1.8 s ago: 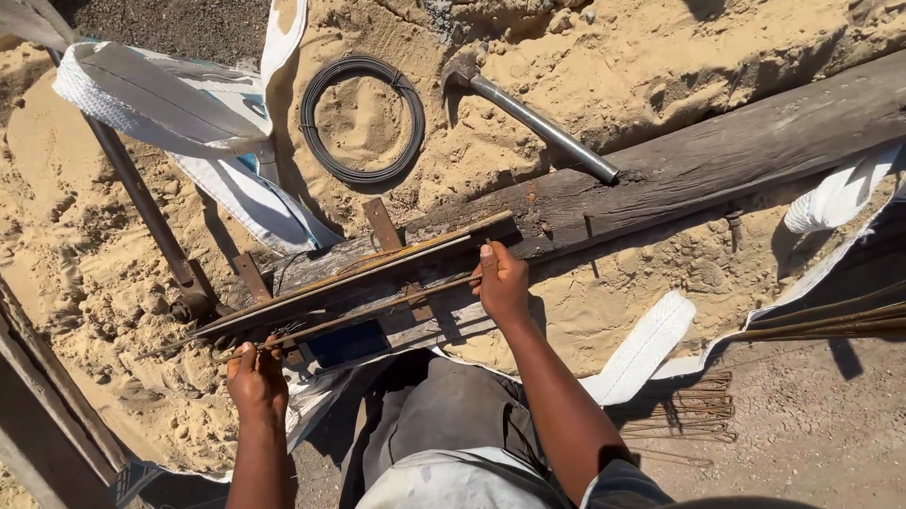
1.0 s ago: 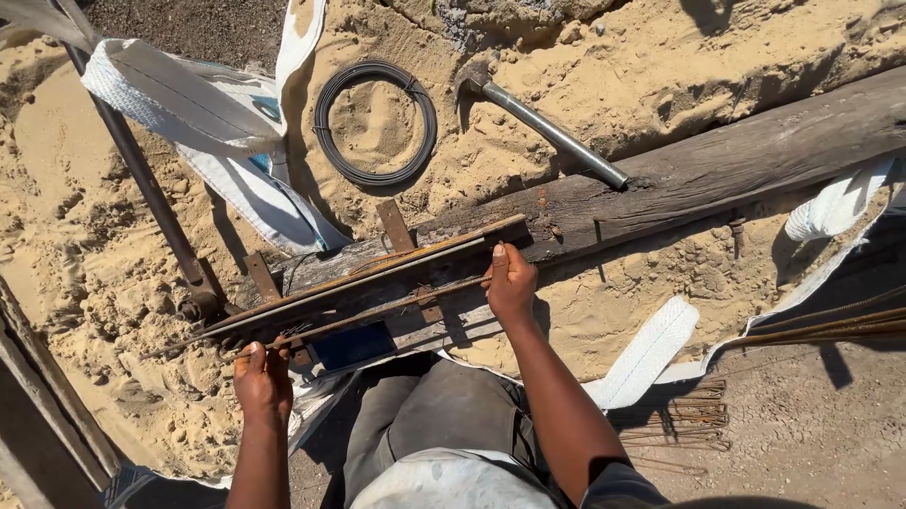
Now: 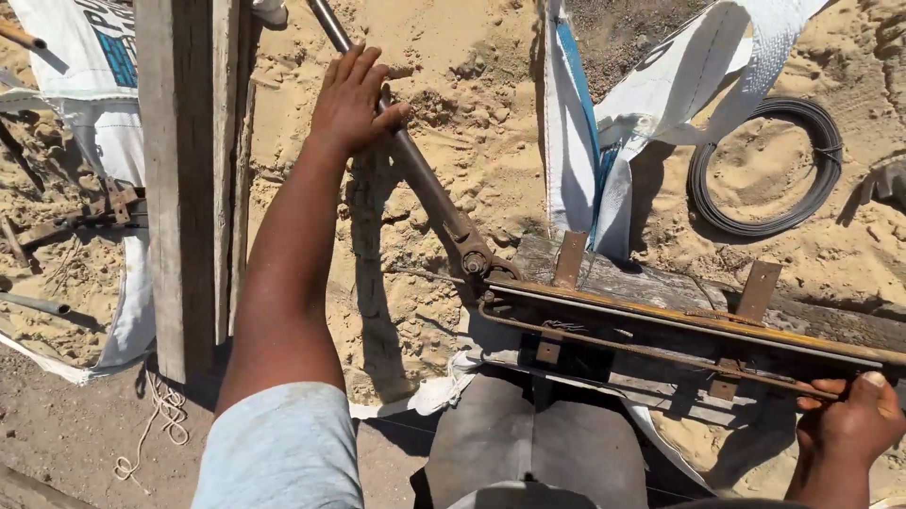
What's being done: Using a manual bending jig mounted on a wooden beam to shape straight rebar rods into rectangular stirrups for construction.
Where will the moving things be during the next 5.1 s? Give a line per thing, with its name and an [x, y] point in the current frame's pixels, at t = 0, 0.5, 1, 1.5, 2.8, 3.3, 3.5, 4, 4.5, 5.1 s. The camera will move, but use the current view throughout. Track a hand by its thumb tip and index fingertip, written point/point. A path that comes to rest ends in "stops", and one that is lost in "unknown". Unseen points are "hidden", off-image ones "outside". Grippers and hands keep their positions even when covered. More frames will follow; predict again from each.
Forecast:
bent rebar stirrup: [672, 356] [686, 342] [659, 354] [656, 370] [658, 344] [600, 396] [575, 418] [511, 476] [503, 431] [475, 409]
steel bending jig lever: [394, 134] [339, 249] [361, 324] [364, 324] [369, 347] [331, 213] [518, 127] stops
left hand: [405, 107]/[389, 75] [256, 216]/[257, 225] [291, 349]/[295, 355] [296, 348]/[302, 350] [311, 389]/[299, 390] [354, 286]/[322, 241] unknown
right hand: [866, 383]/[856, 378] [889, 372]/[870, 379] [688, 362]/[708, 348] [632, 357]/[646, 358] [666, 354]/[670, 349] unknown

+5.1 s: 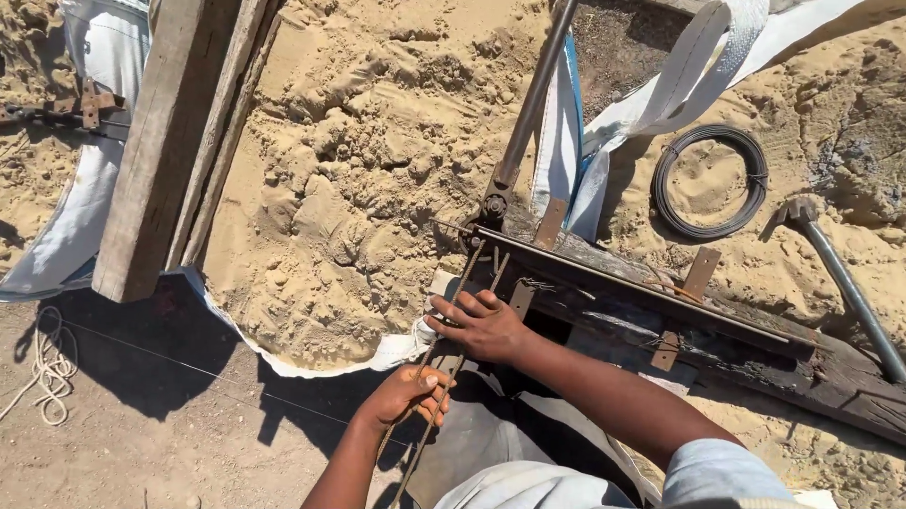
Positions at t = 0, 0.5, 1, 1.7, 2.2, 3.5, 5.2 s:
left hand: [438, 378]/[453, 385] [436, 380]/[459, 387] [429, 365]/[436, 383] [429, 363]/[429, 392] [428, 366]/[427, 396] [440, 429]/[438, 437] [437, 422]/[432, 434]
right hand: [467, 329]/[430, 321] [455, 328]/[434, 329] [460, 329]/[429, 327] [461, 326]/[438, 330] [459, 322]/[444, 332] [467, 333]/[476, 332] [464, 329]/[481, 330]

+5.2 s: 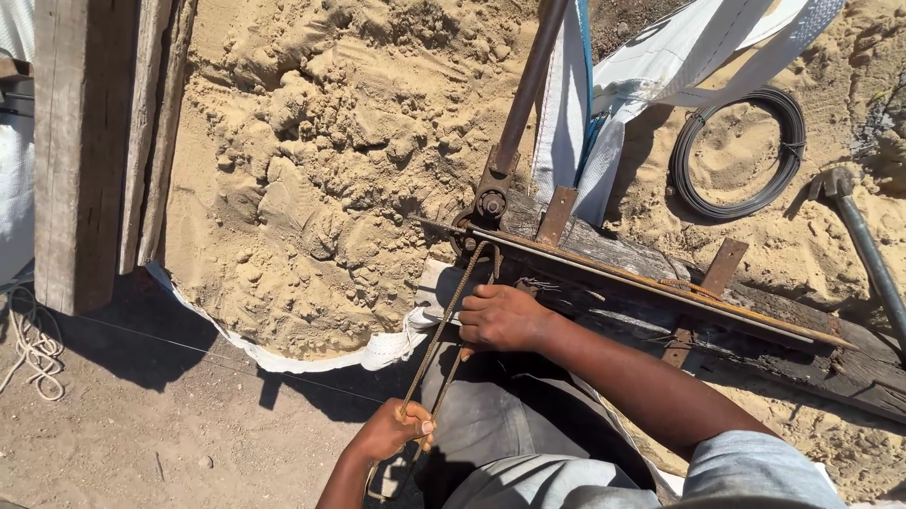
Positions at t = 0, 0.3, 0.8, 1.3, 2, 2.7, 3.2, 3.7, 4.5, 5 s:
bent rebar stirrup: [439, 365] [436, 366] [449, 345] [453, 354] [430, 390] [425, 389] outside [522, 498] [596, 481] [235, 499]
steel bending jig lever: [541, 54] [541, 54] [466, 37] [328, 92] [348, 316] [334, 283] [289, 302] stops
left hand: [436, 423]/[431, 434] [409, 376]/[406, 346] [500, 104]/[473, 93] [295, 22]/[267, 25] [275, 365]/[270, 377] [263, 320]/[244, 310] [480, 497]/[486, 391] unknown
right hand: [461, 327]/[479, 327] [459, 353]/[479, 332] [471, 328]/[489, 316] [489, 302]/[503, 302] [462, 363]/[474, 340] [449, 329]/[424, 322] [408, 447]/[391, 489] outside outside outside/[559, 488]

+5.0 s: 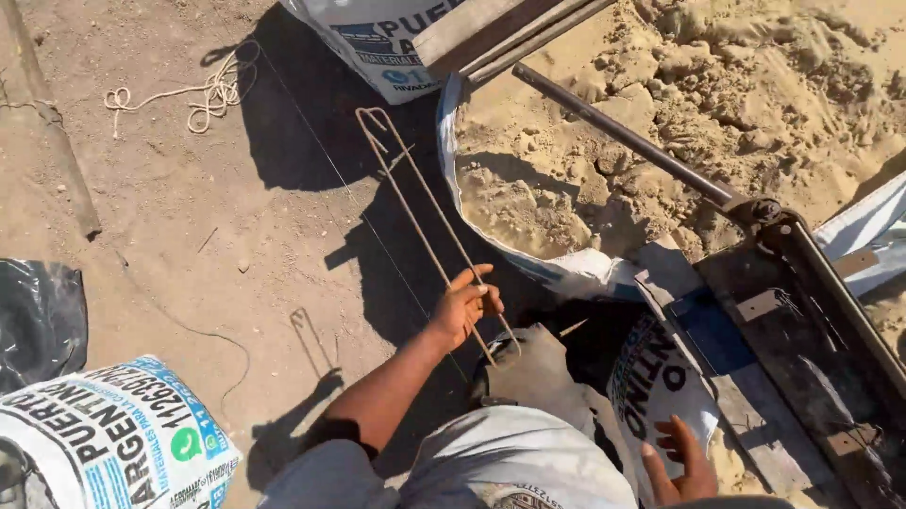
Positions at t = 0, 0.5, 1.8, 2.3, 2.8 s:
steel bending jig lever: [630, 139] [630, 139] [630, 139] [630, 139] [629, 114]
long straight rebar rod: hidden hidden outside [797, 452] [789, 475]
left hand: [485, 286]/[495, 269] [507, 352]/[494, 337] outside [814, 196]/[817, 206] [675, 149]/[652, 114]

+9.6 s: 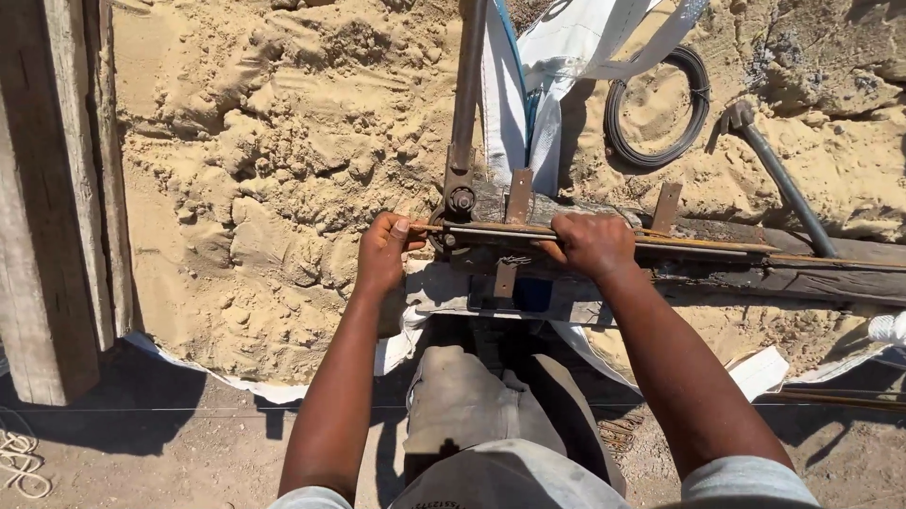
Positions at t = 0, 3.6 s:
steel bending jig lever: [469, 71] [376, 198]
long straight rebar rod: [679, 245] outside
left hand: [400, 221]/[410, 227] [405, 186]/[389, 152]
right hand: [545, 248]/[567, 236] outside

